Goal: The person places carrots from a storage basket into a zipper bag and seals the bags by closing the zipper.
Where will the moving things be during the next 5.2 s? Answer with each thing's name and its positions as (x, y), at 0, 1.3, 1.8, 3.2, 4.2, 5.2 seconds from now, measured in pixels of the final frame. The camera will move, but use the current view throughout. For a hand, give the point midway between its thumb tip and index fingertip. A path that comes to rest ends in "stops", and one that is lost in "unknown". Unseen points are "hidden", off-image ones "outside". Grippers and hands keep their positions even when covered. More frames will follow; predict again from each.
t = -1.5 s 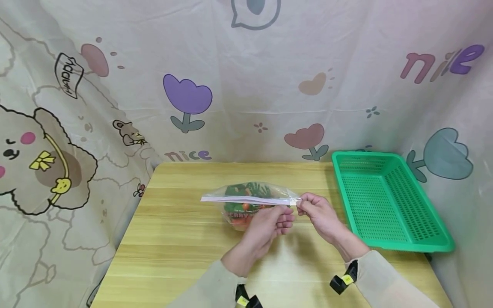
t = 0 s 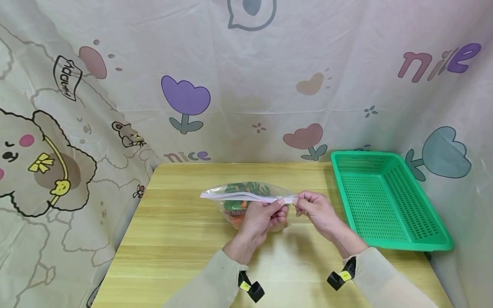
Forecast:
clear zipper bag of carrots: (252, 205) (255, 207) (256, 207) (265, 210) (268, 210) (269, 211)
left hand: (281, 205) (277, 203) (270, 202) (246, 196) (230, 194) (220, 192)
right hand: (291, 207) (292, 206) (293, 204) (301, 201) (306, 199) (309, 197)

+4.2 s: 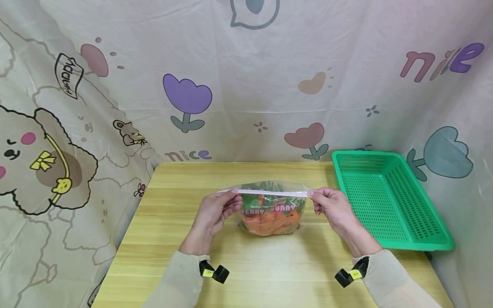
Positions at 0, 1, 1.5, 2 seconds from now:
left hand: (232, 193) (222, 191) (213, 198) (214, 189)
right hand: (308, 199) (311, 196) (309, 205) (300, 190)

